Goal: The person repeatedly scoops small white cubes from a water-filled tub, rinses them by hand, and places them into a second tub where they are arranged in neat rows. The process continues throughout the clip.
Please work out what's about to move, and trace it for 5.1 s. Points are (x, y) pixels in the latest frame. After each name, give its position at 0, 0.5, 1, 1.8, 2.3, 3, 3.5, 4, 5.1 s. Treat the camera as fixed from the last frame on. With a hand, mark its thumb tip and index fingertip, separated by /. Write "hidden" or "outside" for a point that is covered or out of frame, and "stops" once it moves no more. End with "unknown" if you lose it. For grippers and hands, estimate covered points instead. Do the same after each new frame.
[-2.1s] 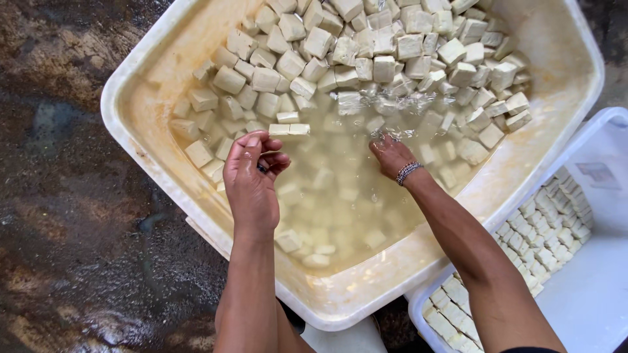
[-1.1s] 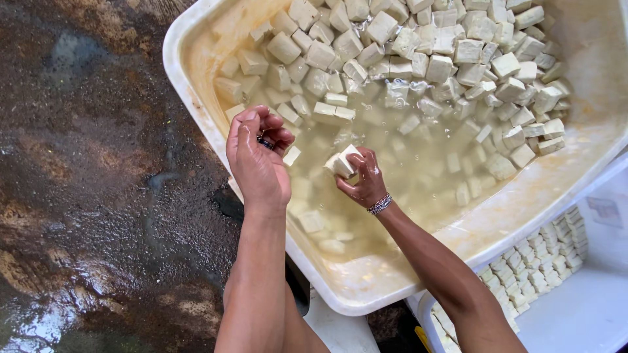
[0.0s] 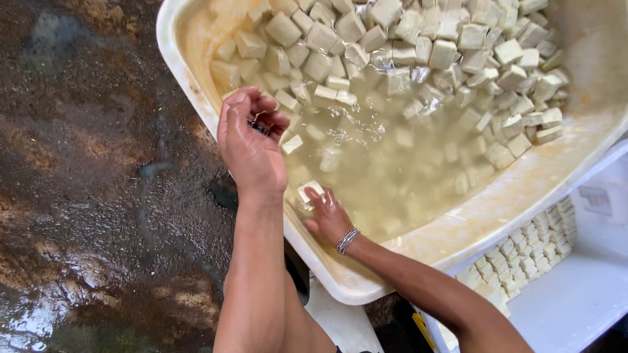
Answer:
handful of white tofu cubes: (310, 193) (326, 194) (361, 146) (419, 182) (483, 318) (479, 332) (462, 316) (474, 269) hidden
left hand: (240, 97)/(251, 93) (234, 98)/(247, 93) (248, 97)/(260, 91) (400, 140)/(388, 150) (472, 292)/(474, 273) (458, 308)/(460, 295) (448, 289)/(458, 294) (447, 280)/(437, 259) (384, 223)/(377, 223)
right hand: (308, 219)/(306, 187) (325, 208)/(329, 170) (353, 158)/(379, 128) (396, 199)/(446, 172) outside/(515, 345) outside (449, 335)/(490, 330) (462, 279)/(486, 262) (440, 260)/(450, 242)

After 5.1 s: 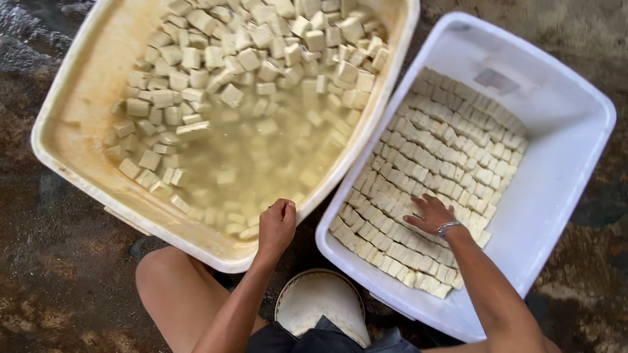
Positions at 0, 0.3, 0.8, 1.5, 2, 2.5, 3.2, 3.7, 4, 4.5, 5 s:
handful of white tofu cubes: hidden hidden hidden hidden (249, 178) (241, 175) (223, 193) (253, 156) (206, 170) (209, 183) (212, 182)
left hand: (290, 202)/(291, 205) (238, 164)/(246, 166) (165, 141)/(175, 138) (128, 149)/(137, 144) (99, 167)/(109, 162) (102, 170)/(112, 163) (99, 168)/(109, 162) (96, 169)/(105, 161) (89, 177)/(96, 170) (89, 174)/(97, 168) (83, 173)/(93, 169)
right hand: (405, 216)/(413, 195) (397, 132)/(396, 125) (330, 134)/(330, 124) (285, 132)/(285, 114) (255, 193)/(241, 175) (247, 193)/(233, 172) (232, 201)/(210, 197) (253, 172)/(250, 140) (206, 191)/(209, 156) (202, 204)/(203, 175) (206, 199)/(216, 161)

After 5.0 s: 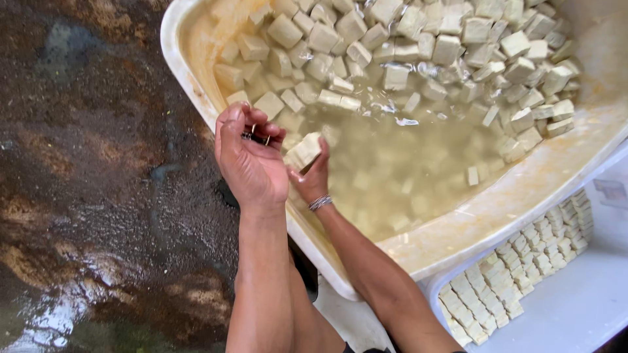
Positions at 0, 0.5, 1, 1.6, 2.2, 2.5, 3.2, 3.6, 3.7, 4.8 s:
handful of white tofu cubes: (303, 152) (298, 146) (296, 146) (471, 197) (504, 296) (468, 283) (543, 284) (492, 238) (486, 230) (448, 234)
left hand: (234, 116)/(241, 112) (235, 113)/(243, 109) (232, 110)/(238, 105) (415, 180)/(429, 170) (469, 274)/(476, 263) (448, 272)/(451, 262) (469, 271)/(458, 240) (476, 294)/(464, 260) (476, 297)/(465, 261) (443, 230)/(442, 224)
right hand: (285, 165)/(322, 134) (285, 147)/(316, 128) (272, 151)/(310, 132) (444, 211)/(521, 195) (484, 305)/(548, 314) (442, 293)/(499, 289) (534, 286)/(559, 281) (477, 248)/(511, 230) (466, 242)/(498, 221) (456, 244)/(452, 224)

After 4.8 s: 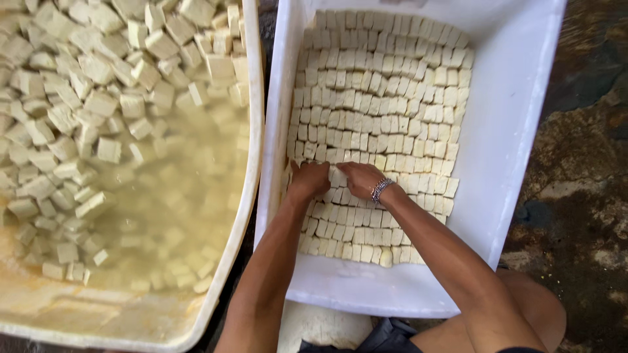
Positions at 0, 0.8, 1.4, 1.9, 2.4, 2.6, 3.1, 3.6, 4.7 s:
handful of white tofu cubes: hidden hidden hidden hidden (204, 173) (212, 186) (179, 210) (145, 237) (148, 240)
left hand: (321, 179)/(326, 170) (68, 263)/(81, 252) (1, 284)/(10, 271) (9, 282)/(15, 266) (5, 279)/(12, 264) (4, 280)/(14, 265) (3, 284)/(10, 269) outside/(1, 306) outside
right hand: (349, 175)/(334, 160) (225, 182)/(220, 176) (233, 180)/(245, 172) (213, 183)/(213, 167) (207, 184)/(200, 167) (212, 196)/(205, 180) (228, 190)/(212, 170) (160, 247)/(138, 236) (145, 258)/(142, 221)

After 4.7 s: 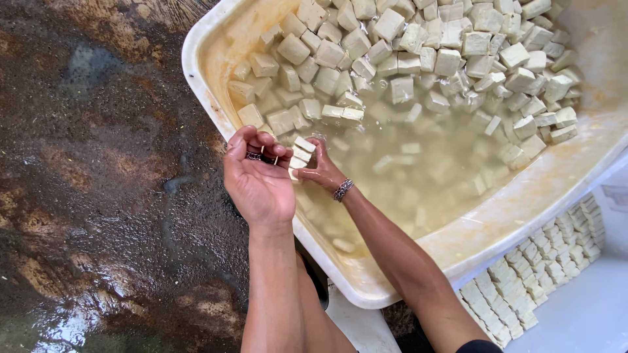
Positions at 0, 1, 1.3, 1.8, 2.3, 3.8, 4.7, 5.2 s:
handful of white tofu cubes: (300, 158) (478, 278) (472, 313) (466, 304) (498, 218) hidden hidden hidden
left hand: (237, 142)/(250, 132) (463, 258)/(469, 251) (460, 291)/(468, 284) (453, 294)/(457, 284) (430, 246)/(407, 238) (334, 128)/(343, 133) (234, 118)/(247, 114) (241, 116)/(253, 112)
right hand: (291, 171)/(304, 137) (468, 298)/(503, 295) (455, 324)/(501, 330) (446, 317)/(487, 309) (480, 225)/(508, 210) (401, 194)/(396, 185) (315, 155)/(332, 149) (315, 159)/(323, 140)

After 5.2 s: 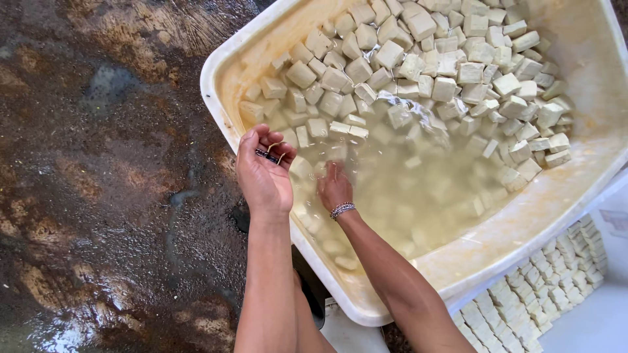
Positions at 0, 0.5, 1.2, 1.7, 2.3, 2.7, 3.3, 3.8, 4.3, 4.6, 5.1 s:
handful of white tofu cubes: hidden (332, 172) (358, 170) (382, 169) (436, 212) (428, 205) (375, 181) (345, 164) (360, 163) (348, 145) (330, 145)
left hand: (250, 133)/(262, 130) (242, 135)/(255, 132) (244, 136)/(257, 131) (368, 148)/(379, 148) (417, 185)/(434, 196) (421, 179)/(426, 180) (252, 127)/(264, 119) (263, 131)/(274, 123) (264, 129)/(277, 124) (274, 132)/(285, 126) (281, 128)/(292, 121)
right hand: (318, 177)/(326, 159) (326, 177)/(336, 166) (299, 173)/(289, 156) (368, 178)/(391, 149) (435, 225)/(459, 210) (418, 223)/(447, 192) (368, 192)/(382, 173) (338, 176)/(343, 155) (349, 172)/(375, 147) (336, 156)/(351, 135) (336, 157)/(326, 139)

